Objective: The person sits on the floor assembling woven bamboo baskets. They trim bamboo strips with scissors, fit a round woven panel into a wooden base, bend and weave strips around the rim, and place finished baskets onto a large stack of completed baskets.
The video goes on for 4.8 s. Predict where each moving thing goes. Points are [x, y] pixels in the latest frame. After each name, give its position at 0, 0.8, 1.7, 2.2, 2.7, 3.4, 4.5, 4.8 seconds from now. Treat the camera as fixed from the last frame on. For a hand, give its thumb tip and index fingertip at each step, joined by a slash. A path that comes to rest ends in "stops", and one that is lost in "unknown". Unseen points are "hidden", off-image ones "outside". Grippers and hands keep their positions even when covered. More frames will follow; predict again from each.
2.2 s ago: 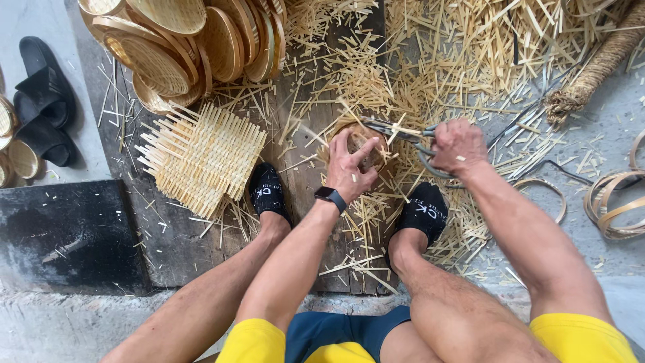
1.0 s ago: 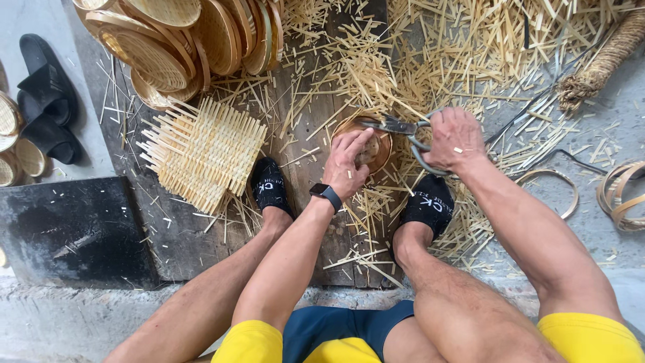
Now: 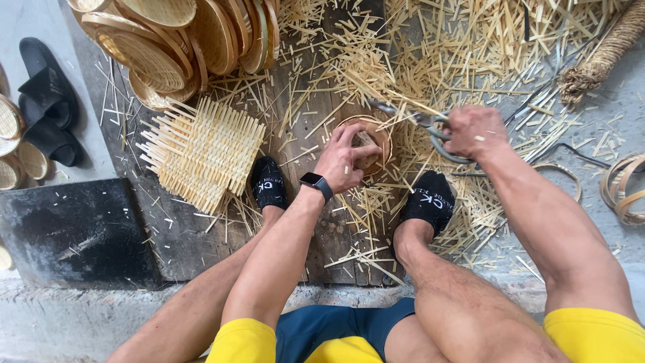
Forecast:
large metal scissors: [423, 122] [480, 106] stops
round wooden mold: [363, 145] [376, 167] [376, 167] [370, 165] [387, 176] [405, 167] [353, 142] [367, 145]
small round woven basket: [362, 145] [376, 168] [376, 168] [370, 168] [384, 162] [314, 107] hidden hidden
woven bamboo panel: [207, 150] [207, 150] [207, 150] [207, 150] [207, 150] [207, 150] [207, 124] [306, 116]
thin bamboo ring: hidden [377, 163] [363, 163] [360, 161] [372, 152] [319, 104] hidden hidden
left hand: [357, 170]/[381, 149] [368, 145]/[361, 135] [340, 173]/[345, 175] [344, 178]/[340, 165] [361, 148]/[360, 145] [287, 69]/[290, 71] [234, 135]/[224, 119] [325, 164]/[330, 134]
right hand: [448, 132]/[463, 132] [396, 148]/[401, 148] [386, 171]/[394, 182] [383, 171]/[386, 175] [368, 178]/[378, 165] [422, 159]/[412, 165] [392, 134]/[390, 125] [420, 117]/[401, 121]

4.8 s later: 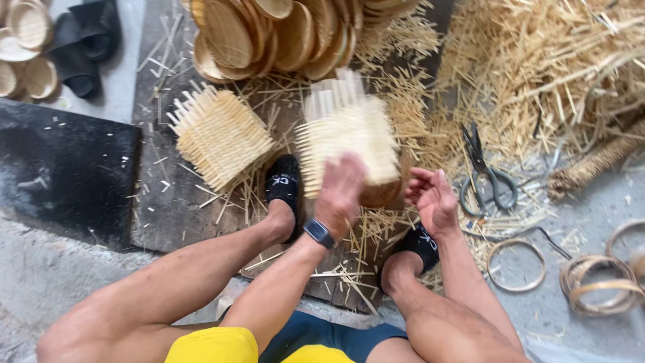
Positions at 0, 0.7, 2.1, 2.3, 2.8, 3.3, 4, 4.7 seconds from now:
woven bamboo panel: [348, 141] [372, 182] [374, 198] stops
thin bamboo ring: [515, 265] [515, 265] [426, 240] [414, 223] [390, 186] [379, 178] [375, 179] [380, 183]
left hand: [347, 188]/[363, 163] [346, 184]/[340, 180] [389, 141]/[386, 198] [347, 116]/[378, 131] [379, 146]/[361, 161] [352, 157]/[352, 155] [351, 169]/[346, 165] [351, 174]/[348, 170]
right hand: [438, 175]/[419, 174] [396, 193]/[401, 185] [406, 198]/[409, 195] [470, 142]/[447, 140] [423, 157]/[442, 188] [416, 174]/[419, 170] [404, 183]/[408, 178] [407, 185]/[410, 180]

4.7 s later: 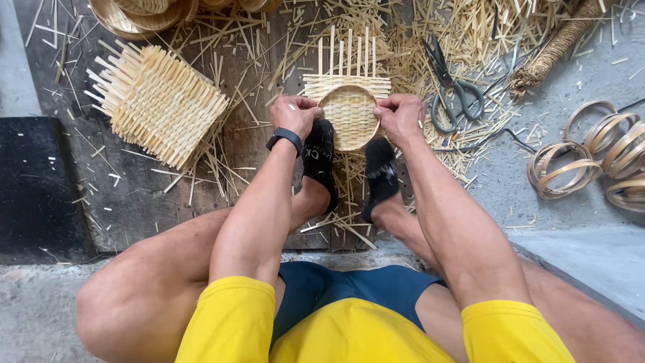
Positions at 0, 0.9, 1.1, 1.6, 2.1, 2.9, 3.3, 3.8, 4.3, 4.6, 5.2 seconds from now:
large metal scissors: [450, 87] [450, 87] [450, 87] [450, 87] [450, 87] [452, 86] [448, 100] [417, 110] [407, 101] [414, 105] [407, 101]
woven bamboo panel: [348, 111] [359, 111] [361, 113] [360, 115] [355, 119] [350, 107] [356, 100] [357, 106] [359, 107] stops
left hand: [317, 111]/[313, 108] [359, 90]/[358, 85] [358, 94]/[359, 87] [355, 91]/[352, 90] [356, 85]/[352, 87] [327, 122]/[332, 116] [355, 127]/[367, 89] [369, 134]/[350, 101] [363, 130]/[365, 105] [351, 133]/[362, 110] [352, 128]/[355, 94]
right hand: [377, 109]/[378, 104] [345, 148]/[344, 161] [346, 148]/[342, 157] [362, 143]/[362, 154] [369, 106]/[373, 110] [440, 118]/[461, 98] [437, 122]/[443, 110] [412, 129]/[434, 115] [410, 117]/[430, 104] [417, 109]/[436, 107] [412, 115]/[429, 103]

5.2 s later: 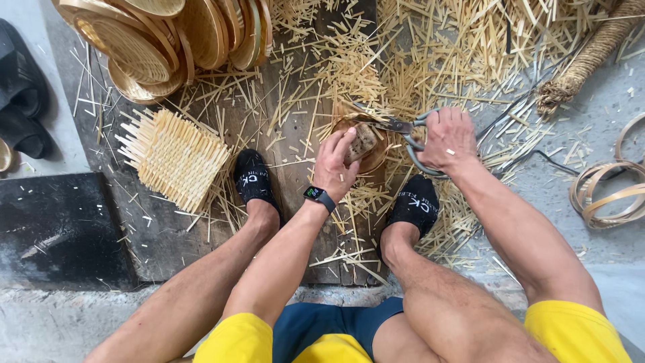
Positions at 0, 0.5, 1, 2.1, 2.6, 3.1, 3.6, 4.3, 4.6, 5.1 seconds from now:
large metal scissors: [411, 129] [415, 130] [412, 128] [416, 125] [431, 120] [478, 102] stops
round wooden mold: [359, 144] [350, 143] [351, 143] [353, 146] [355, 149] [364, 167] [364, 167] [363, 159] [379, 160] [399, 153]
woven bamboo panel: [359, 144] [350, 143] [350, 142] [353, 146] [355, 149] [364, 168] [364, 168] [362, 158] [368, 147] [294, 110]
thin bamboo ring: hidden hidden hidden hidden hidden [362, 158] [365, 167] [360, 156] [369, 144] [297, 109]
left hand: [353, 162]/[351, 129] [340, 163]/[356, 136] [349, 168]/[365, 148] [334, 166]/[368, 143] [346, 176]/[371, 158] [350, 141]/[348, 127] [355, 145]/[349, 138] [342, 163]/[346, 160] [371, 146]/[366, 134] [258, 65]/[279, 79]
right hand: [423, 140]/[440, 127] [429, 134]/[441, 130] [430, 136]/[442, 124] [424, 133]/[449, 132] [439, 136]/[464, 135] [387, 150]/[390, 140] [388, 149]/[388, 156] [399, 154]/[393, 162] [365, 169]/[372, 164] [414, 154]/[400, 144]

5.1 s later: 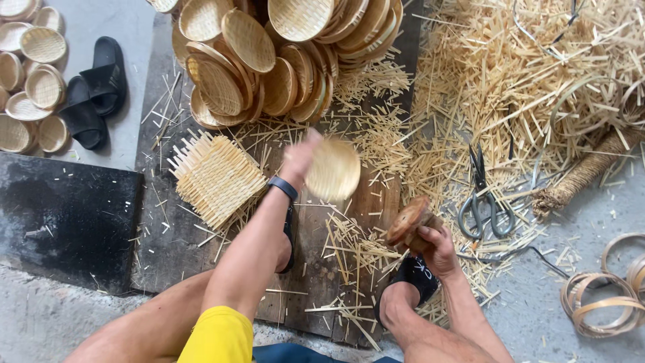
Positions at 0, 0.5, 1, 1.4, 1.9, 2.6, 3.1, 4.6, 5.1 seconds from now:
round wooden mold: [412, 226] [381, 210] [368, 204] [369, 205] hidden hidden hidden hidden hidden
woven bamboo panel: [217, 178] [217, 178] [216, 171] [216, 177] [361, 210] [371, 213] [373, 218] stops
thin bamboo ring: hidden hidden hidden hidden hidden hidden hidden [557, 319] [574, 320]
small bunch of bamboo rings: [600, 305] [600, 305] [600, 305] [600, 305] [600, 305] [600, 305] [600, 305] [541, 288] [541, 286]
left hand: [312, 130]/[323, 143] [365, 201]/[369, 206] [248, 194]/[227, 163] [218, 147]/[219, 146] [364, 249]/[374, 235] [340, 216]/[333, 207] [310, 212]/[299, 197] [300, 190]/[290, 175] [400, 248]/[400, 234]
right hand: [425, 230]/[413, 219] [416, 211]/[392, 207] [389, 214]/[386, 206] [405, 208]/[402, 203] [394, 221]/[398, 221] [391, 227]/[395, 218] [566, 292]/[596, 307] [599, 332]/[600, 316] [586, 300]/[608, 299]

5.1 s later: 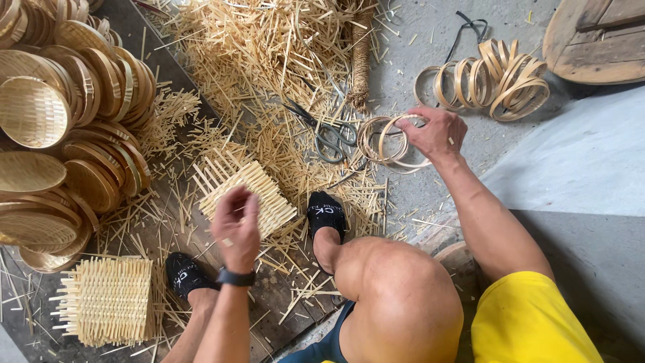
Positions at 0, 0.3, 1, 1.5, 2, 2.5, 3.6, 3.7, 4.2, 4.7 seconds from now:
thin bamboo ring: [405, 142] [413, 148] [313, 194] [272, 218] [220, 190] [227, 193] [252, 195] stops
left hand: [255, 197]/[247, 187] [325, 194]/[319, 181] [250, 174]/[269, 181] [187, 178]/[219, 203] [166, 177]/[177, 186] [187, 182]/[190, 191] [227, 206]/[222, 204] [228, 206]/[222, 204] [229, 209]/[225, 207] [241, 178]/[239, 171]
right hand: [398, 125]/[407, 113] [409, 129]/[413, 118] [287, 171]/[284, 160] [213, 201]/[221, 195] [219, 136]/[229, 156] [249, 173]/[246, 171] [265, 177]/[264, 172] [269, 176]/[268, 171] [270, 178]/[271, 172] [260, 216]/[270, 230]

